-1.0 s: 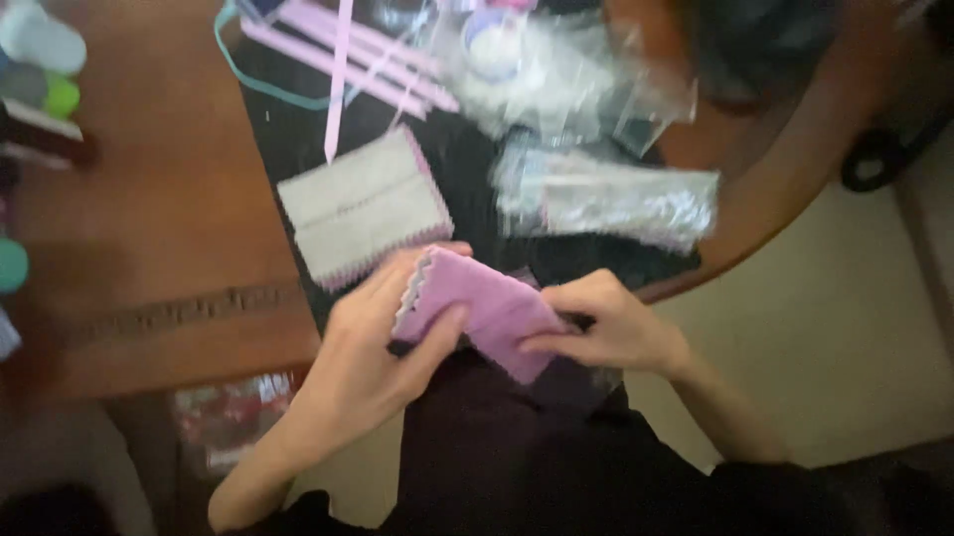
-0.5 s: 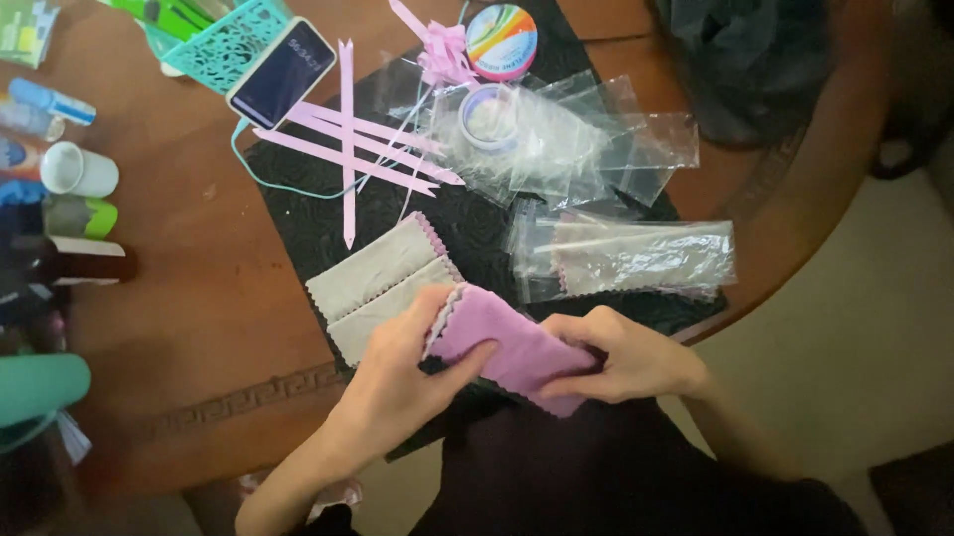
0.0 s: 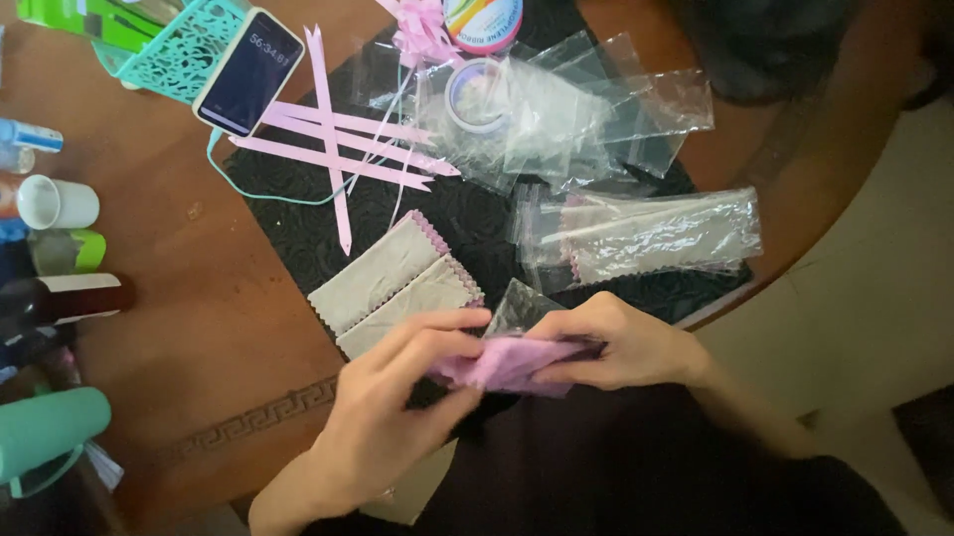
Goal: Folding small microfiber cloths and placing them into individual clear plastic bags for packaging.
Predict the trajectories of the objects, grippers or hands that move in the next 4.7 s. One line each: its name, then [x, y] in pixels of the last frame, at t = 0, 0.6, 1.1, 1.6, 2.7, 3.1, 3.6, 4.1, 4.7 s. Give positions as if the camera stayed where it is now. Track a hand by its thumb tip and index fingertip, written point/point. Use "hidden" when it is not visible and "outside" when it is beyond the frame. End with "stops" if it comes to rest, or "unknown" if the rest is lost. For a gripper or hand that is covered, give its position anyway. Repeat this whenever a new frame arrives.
folded pink microfiber cloth: [507, 363] [474, 384] [463, 365] [479, 352] [481, 376] [517, 411] [640, 355] [606, 334] [663, 232]
clear plastic bag: [529, 339] [519, 367] [506, 384] [497, 361] [496, 378] [521, 411] [645, 350] [595, 340] [648, 232]
left hand: [482, 372]/[477, 360] [434, 382]/[431, 375] [421, 344]/[391, 301] [477, 353]/[480, 319] [483, 482]/[463, 394] [458, 494]/[506, 468] [624, 376]/[627, 373] [515, 298]/[517, 284] [608, 299]/[595, 197]
right hand: [541, 381]/[522, 357] [534, 396]/[516, 372] [575, 445]/[534, 387] [528, 384]/[515, 348] [527, 398]/[509, 340] [524, 370]/[507, 337] [652, 340]/[644, 305] [658, 328]/[653, 306] [680, 249]/[741, 163]

